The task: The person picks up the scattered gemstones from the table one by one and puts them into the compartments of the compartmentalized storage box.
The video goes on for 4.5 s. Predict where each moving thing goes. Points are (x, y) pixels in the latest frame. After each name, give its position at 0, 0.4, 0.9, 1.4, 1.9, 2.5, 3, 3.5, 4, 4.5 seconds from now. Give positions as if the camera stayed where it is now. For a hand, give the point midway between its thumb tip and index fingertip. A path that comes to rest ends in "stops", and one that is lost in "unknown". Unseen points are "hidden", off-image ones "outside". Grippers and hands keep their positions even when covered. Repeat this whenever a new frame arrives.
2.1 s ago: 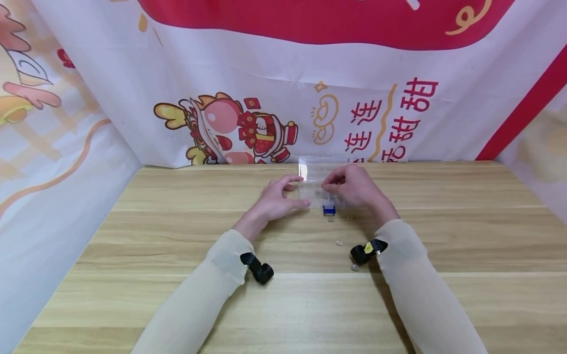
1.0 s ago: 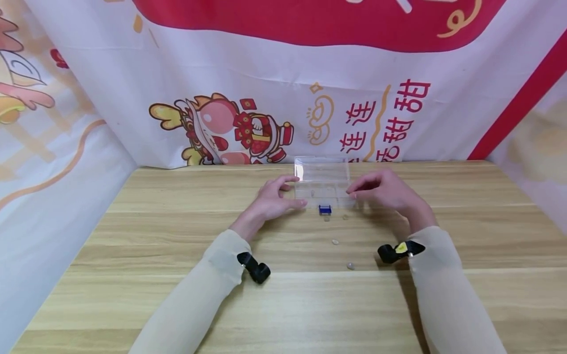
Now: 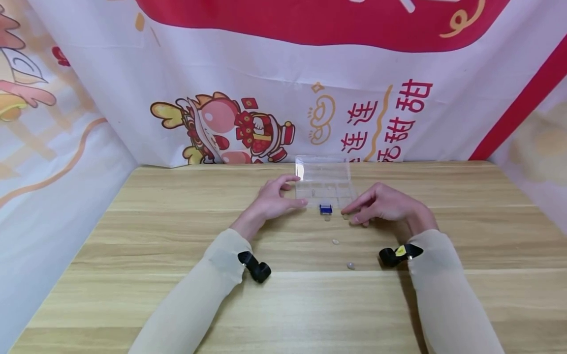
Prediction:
small pale gemstone: (346, 217) (346, 217) (346, 218) (345, 211) (338, 196) (334, 190) (331, 188) (329, 186) (329, 184) (325, 183)
right hand: (343, 217) (341, 217) (343, 218) (341, 209) (334, 196) (331, 190) (327, 189) (325, 186) (325, 185) (320, 183)

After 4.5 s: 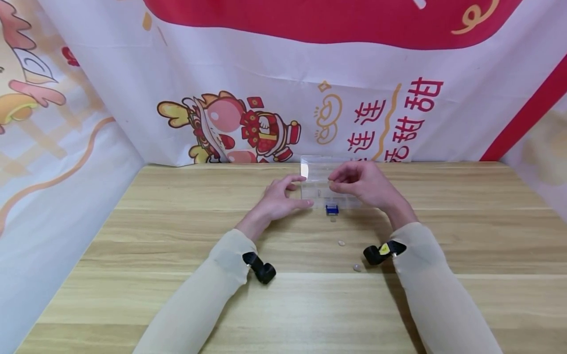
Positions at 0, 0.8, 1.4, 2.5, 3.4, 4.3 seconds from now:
small pale gemstone: (330, 183) (327, 181) (321, 180) (316, 185) stops
right hand: (326, 183) (322, 180) (317, 179) (311, 185) stops

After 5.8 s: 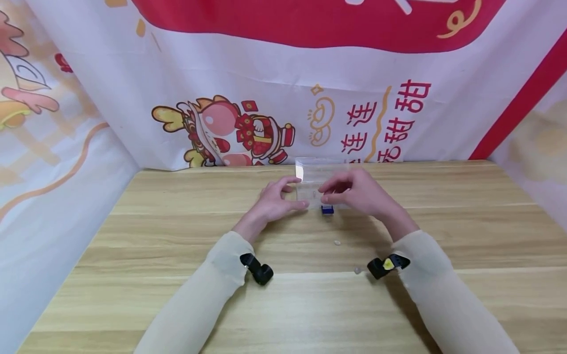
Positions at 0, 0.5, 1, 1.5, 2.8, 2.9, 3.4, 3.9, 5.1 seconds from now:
small grey-purple gemstone: (357, 270) (357, 270) (357, 270) (356, 270) (345, 198) (344, 195) (342, 183) (345, 180) (345, 186)
right hand: (316, 196) (329, 227) (345, 256) (351, 268) (339, 198) (339, 195) (337, 182) (338, 178) (340, 187)

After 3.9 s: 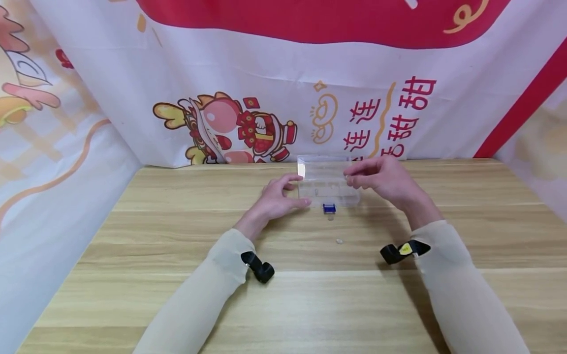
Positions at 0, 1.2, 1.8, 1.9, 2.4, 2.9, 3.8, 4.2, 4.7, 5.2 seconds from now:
small grey-purple gemstone: (347, 178) (348, 185) (351, 190) (351, 190) (350, 194) (349, 194) (349, 194) (349, 194) (348, 194) hidden
right hand: (341, 176) (342, 186) (346, 189) (346, 191) (347, 194) stops

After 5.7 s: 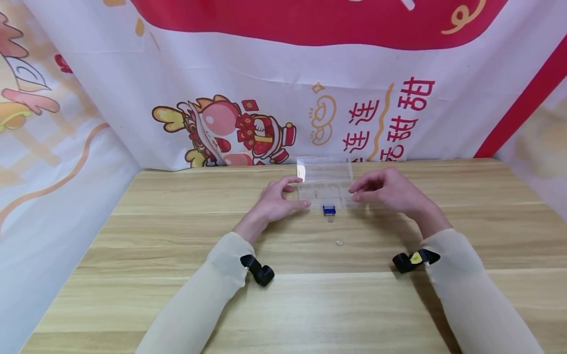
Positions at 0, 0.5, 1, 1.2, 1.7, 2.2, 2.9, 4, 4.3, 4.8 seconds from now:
small whitish gemstone: (339, 243) (339, 243) (339, 243) (339, 243) (339, 243) (339, 243) (339, 242) (336, 213) (339, 205) (342, 191)
right hand: (347, 195) (338, 207) (332, 218) (331, 222) (333, 239) (332, 243) (333, 243) (333, 214) (335, 206) (338, 192)

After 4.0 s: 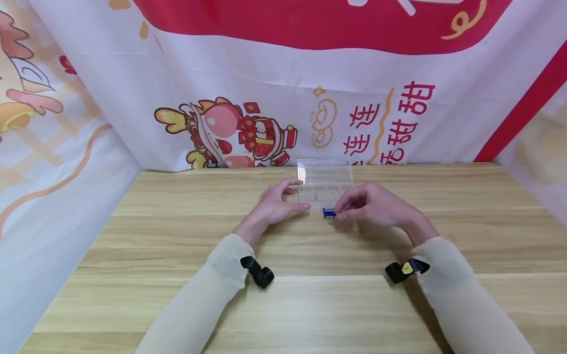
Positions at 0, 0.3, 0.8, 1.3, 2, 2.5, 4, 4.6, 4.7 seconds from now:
small whitish gemstone: (337, 215) (340, 207) (342, 193) (340, 196) (340, 196) (340, 196) (339, 196) hidden hidden
right hand: (333, 216) (335, 208) (339, 194) (337, 196) (336, 197) (336, 197) (335, 197) (334, 202) (332, 207)

